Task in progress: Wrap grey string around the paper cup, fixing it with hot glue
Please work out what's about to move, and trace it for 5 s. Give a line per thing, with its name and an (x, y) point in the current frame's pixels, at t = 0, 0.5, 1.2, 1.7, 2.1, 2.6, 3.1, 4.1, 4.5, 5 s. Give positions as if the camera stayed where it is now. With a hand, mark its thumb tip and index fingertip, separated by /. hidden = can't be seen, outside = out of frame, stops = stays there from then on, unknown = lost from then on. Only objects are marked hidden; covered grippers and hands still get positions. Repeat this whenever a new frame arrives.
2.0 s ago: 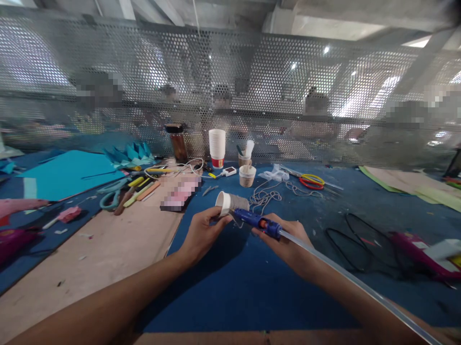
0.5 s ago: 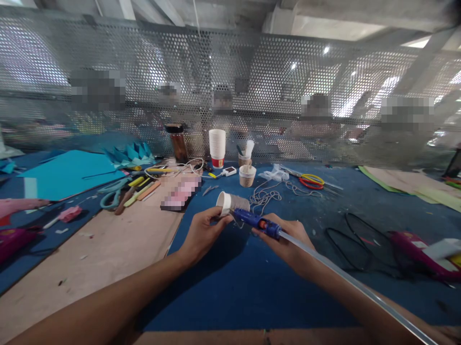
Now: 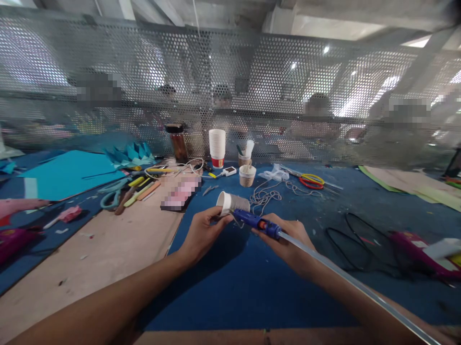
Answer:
paper cup wrapped in grey string: (233, 203) (233, 204) (233, 204) (233, 204) (232, 204) (233, 204) (233, 204) (230, 202) (224, 197) (228, 199)
blue hot glue gun: (259, 223) (257, 225) (260, 221) (261, 219) (263, 217) (265, 216) (265, 216) (273, 204) (271, 219) (268, 240)
left hand: (233, 215)/(233, 217) (232, 215)/(234, 216) (233, 218)/(228, 216) (233, 217)/(228, 217) (233, 218)/(228, 217) (233, 219)/(229, 218) (232, 219)/(229, 218) (229, 212)/(225, 210) (222, 205)/(219, 201) (225, 207)/(222, 205)
right hand: (258, 231)/(258, 229) (257, 232)/(258, 230) (259, 228)/(263, 228) (257, 226)/(266, 229) (258, 223)/(268, 226) (260, 223)/(268, 225) (259, 223)/(267, 226) (263, 214)/(270, 223) (273, 224)/(286, 238) (274, 233)/(281, 233)

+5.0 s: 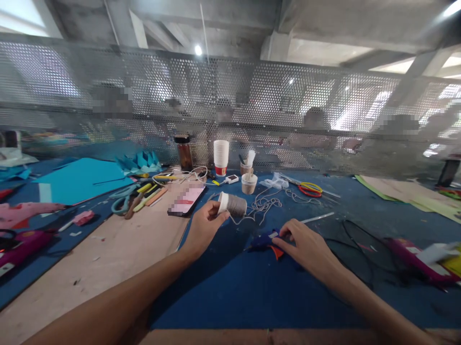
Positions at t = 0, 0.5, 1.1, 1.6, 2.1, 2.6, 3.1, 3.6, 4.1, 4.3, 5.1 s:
paper cup wrapped in grey string: (233, 204) (233, 203) (238, 209) (243, 214) (245, 216) (246, 218) (247, 218) (247, 219) (247, 222) (248, 222) (243, 208)
grey string: (264, 205) (252, 211) (255, 203) (256, 200) (257, 201) (256, 201) (254, 201) (250, 203) (248, 205) (248, 205) (275, 199)
left hand: (230, 212)/(227, 210) (230, 211)/(226, 208) (235, 217)/(232, 216) (237, 222)/(234, 221) (239, 224)/(235, 225) (240, 225)/(236, 227) (241, 226)/(236, 227) (241, 227)/(236, 228) (241, 228)/(237, 229) (241, 228)/(237, 228) (235, 218)/(237, 214)
right hand: (275, 237)/(282, 238) (242, 226)/(243, 209) (250, 202)/(252, 203) (252, 189)/(254, 190) (253, 190)/(254, 190) (252, 192)/(253, 193) (251, 196)/(252, 197) (248, 201)/(249, 203) (246, 204)/(248, 206) (245, 205)/(247, 207) (239, 211)/(240, 195)

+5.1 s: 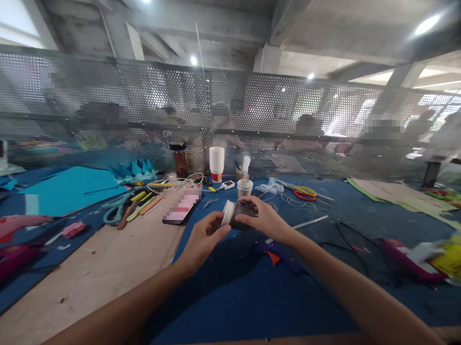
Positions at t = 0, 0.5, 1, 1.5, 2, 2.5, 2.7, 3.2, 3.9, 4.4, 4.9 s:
paper cup wrapped in grey string: (239, 215) (236, 216) (234, 215) (229, 211) (239, 214) (243, 215) (244, 213) (242, 213) (239, 212) (246, 207) (237, 214)
grey string: (270, 203) (270, 203) (247, 214) (242, 217) (248, 234) (248, 234) (248, 234) (248, 234) (248, 234) (239, 235) (269, 211)
left hand: (232, 225)/(234, 220) (228, 216)/(227, 223) (225, 213)/(226, 215) (222, 211)/(222, 208) (226, 214)/(230, 213) (229, 219)/(231, 217) (234, 228)/(236, 216) (234, 225)/(224, 203) (240, 228)/(242, 212) (239, 230)/(239, 220) (244, 230)/(241, 214)
right hand: (236, 218)/(237, 201) (234, 223)/(234, 203) (243, 209)/(240, 210) (244, 217)/(236, 212) (245, 224)/(246, 202) (249, 225)/(250, 205) (249, 221)/(253, 205) (249, 217)/(251, 209) (247, 220)/(249, 210) (249, 219)/(251, 206) (243, 227)/(243, 212)

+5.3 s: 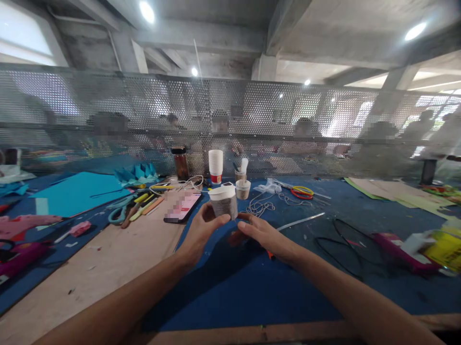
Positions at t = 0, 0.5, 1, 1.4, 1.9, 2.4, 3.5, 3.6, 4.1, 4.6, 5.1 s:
paper cup wrapped in grey string: (224, 202) (234, 215) (238, 220) (233, 216) (232, 215) (240, 223) (231, 212) stops
grey string: (259, 207) (255, 210) (259, 207) (253, 210) (252, 212) (252, 208) (252, 213) (254, 213) (259, 203) stops
left hand: (231, 214)/(225, 203) (231, 220)/(232, 214) (229, 216)/(236, 221) (224, 211)/(233, 215) (232, 217)/(229, 207) (237, 223)/(237, 216) (235, 222)/(226, 205) (234, 220)/(228, 207) (230, 219)/(231, 209) stops
right hand: (238, 222)/(229, 218) (250, 209)/(250, 210) (265, 201)/(257, 195) (250, 211)/(248, 209) (250, 212)/(249, 215) (254, 205)/(253, 210) (250, 211)/(249, 215) (253, 205)/(251, 207) (296, 189)/(299, 183) (298, 193)/(301, 188) unknown

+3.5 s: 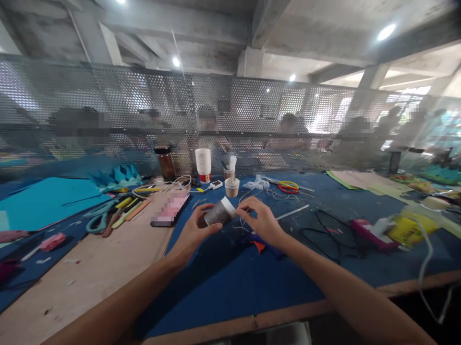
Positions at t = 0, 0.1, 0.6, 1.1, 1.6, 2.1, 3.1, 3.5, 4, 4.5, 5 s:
paper cup wrapped in grey string: (220, 213) (220, 212) (222, 213) (223, 214) (221, 214) (216, 210) (212, 210) stops
red and yellow scissors: (287, 187) (287, 187) (287, 187) (284, 185) (282, 184) (280, 184) (240, 211) (240, 215) (241, 217) stops
grey string: (241, 213) (242, 212) (247, 202) stops
left hand: (223, 222)/(215, 206) (222, 221)/(217, 208) (219, 220)/(220, 210) (219, 220)/(220, 211) (218, 220)/(218, 209) (214, 217)/(217, 206) (219, 222)/(216, 202) (213, 215)/(217, 203) stops
right hand: (238, 210)/(238, 215) (241, 204)/(240, 206) (283, 185)/(285, 179) (285, 188)/(287, 183) unknown

